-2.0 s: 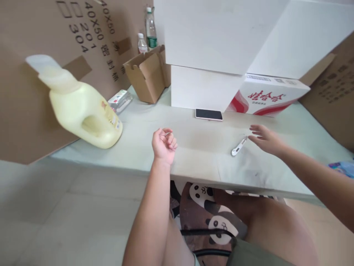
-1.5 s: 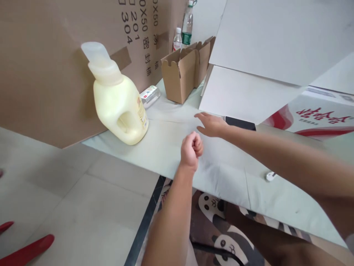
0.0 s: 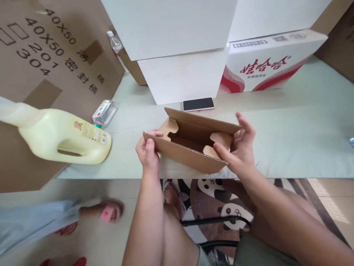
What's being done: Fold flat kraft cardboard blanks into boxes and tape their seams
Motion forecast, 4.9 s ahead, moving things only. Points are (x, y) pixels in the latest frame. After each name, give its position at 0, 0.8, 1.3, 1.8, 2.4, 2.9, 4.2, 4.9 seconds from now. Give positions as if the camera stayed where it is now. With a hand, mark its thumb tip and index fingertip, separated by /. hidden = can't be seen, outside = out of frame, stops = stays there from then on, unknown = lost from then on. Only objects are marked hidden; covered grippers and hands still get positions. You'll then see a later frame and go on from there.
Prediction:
brown kraft cardboard box: (191, 143) (179, 132) (203, 132) (195, 137) (192, 138) (191, 137) (193, 137) (195, 137)
white utility knife: (233, 139) (233, 139) (233, 139) (233, 139) (223, 133) (240, 151) (241, 171) (255, 173)
left hand: (147, 138)/(157, 137) (138, 134)/(141, 128) (192, 148)/(190, 160) (181, 138)/(180, 129) (179, 138)/(180, 130) (178, 138)/(179, 129) (180, 138)/(182, 130) (181, 137)/(183, 130)

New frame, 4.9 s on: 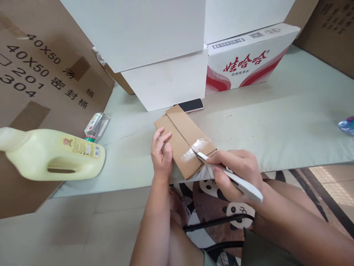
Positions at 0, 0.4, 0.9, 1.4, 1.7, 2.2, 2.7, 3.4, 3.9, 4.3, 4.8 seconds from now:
brown kraft cardboard box: (184, 141) (185, 141) (184, 141) (183, 141) (183, 141) (182, 141) (178, 142) (175, 140) stops
white utility knife: (228, 175) (273, 148) (214, 139) (207, 137) (199, 135) stops
left hand: (168, 143)/(172, 135) (167, 142)/(170, 134) (166, 142)/(168, 134) (165, 142)/(168, 134) (166, 142)/(168, 134) (165, 142)/(167, 134) (159, 142)/(163, 136) (154, 140)/(156, 137) stops
right hand: (217, 167)/(212, 172) (257, 143)/(245, 145) (219, 147)/(208, 133) (219, 146)/(206, 136) (217, 145)/(207, 137) (213, 149)/(200, 145) (203, 144)/(197, 141) (205, 142)/(200, 140) (203, 144)/(198, 143) (203, 145)/(198, 145) (203, 145)/(199, 147)

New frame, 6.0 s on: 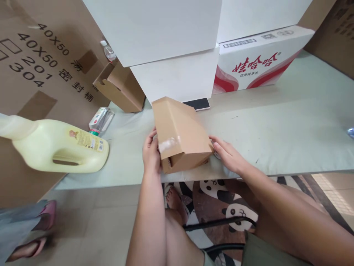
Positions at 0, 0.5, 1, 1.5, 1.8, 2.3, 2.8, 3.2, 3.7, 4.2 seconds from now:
brown kraft cardboard box: (181, 136) (195, 130) (193, 128) (184, 130) (185, 130) (207, 132) (217, 141) (217, 137) (193, 126) (196, 124)
white utility knife: (216, 153) (216, 153) (216, 153) (216, 153) (227, 138) (268, 130) (241, 124) (270, 120) (252, 118) (260, 134)
left hand: (157, 135)/(158, 134) (169, 136)/(167, 137) (163, 137)/(164, 129) (154, 137)/(150, 137) (155, 137)/(153, 142) (183, 138)/(179, 146) (195, 144)/(191, 152) (195, 143)/(190, 152) (168, 136)/(166, 138) (182, 139)/(175, 130)
right hand: (212, 142)/(204, 139) (221, 141)/(225, 124) (216, 142)/(223, 125) (220, 138)/(221, 132) (225, 141)/(225, 132) (246, 123)/(250, 125) (236, 122)/(231, 121) (272, 111)/(255, 117) (243, 123)/(242, 112) (235, 129)/(233, 119)

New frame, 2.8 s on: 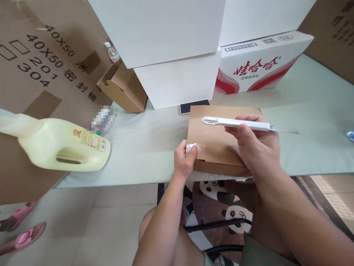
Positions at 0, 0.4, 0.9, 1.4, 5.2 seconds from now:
brown kraft cardboard box: (218, 142) (219, 138) (195, 127) (198, 125) (333, 15)
white utility knife: (243, 124) (269, 121) (252, 120) (259, 134) (213, 133)
left hand: (196, 145)/(192, 153) (196, 144)/(192, 152) (170, 136)/(168, 138) (184, 139)/(177, 131) (132, 140)/(150, 141)
right hand: (237, 123)/(232, 122) (272, 113)/(256, 119) (244, 124)/(243, 114) (236, 130)/(234, 120) unknown

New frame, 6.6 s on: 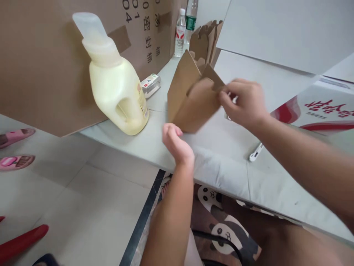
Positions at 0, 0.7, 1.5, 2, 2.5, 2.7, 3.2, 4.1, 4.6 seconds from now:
brown kraft cardboard box: (192, 96) (242, 155) (204, 150) (237, 121) (232, 121) (229, 116) (227, 115) (227, 115) (221, 117)
white utility knife: (256, 152) (256, 152) (256, 152) (256, 152) (256, 152) (259, 148) (273, 146) (273, 163) (265, 159)
left hand: (170, 123)/(178, 135) (240, 121)/(224, 122) (200, 117)/(199, 120) (217, 123)/(218, 133) (226, 132)/(223, 133) (225, 128)/(224, 128) (227, 127)/(224, 128) (224, 126)/(222, 127) (217, 127)/(216, 125)
right hand: (221, 96)/(221, 104) (290, 157)/(299, 145) (301, 166)/(283, 150) (273, 174)/(286, 141) (279, 153)/(272, 141) (258, 155)/(254, 152) (281, 159)/(274, 148) (279, 176)/(272, 144) (274, 168)/(259, 146)

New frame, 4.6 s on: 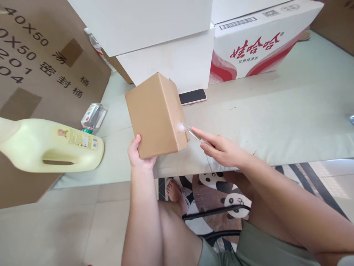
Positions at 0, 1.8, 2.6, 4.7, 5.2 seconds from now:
brown kraft cardboard box: (157, 116) (168, 114) (184, 118) (173, 132) hidden
white utility knife: (197, 137) (208, 127) stops
left hand: (140, 134)/(147, 129) (155, 131)/(161, 131) (148, 131)/(152, 123) (128, 133)/(137, 129) (123, 139)/(134, 136)
right hand: (202, 144)/(190, 128) (207, 135)/(201, 118) (217, 126)/(219, 107) (216, 124)/(214, 128) unknown

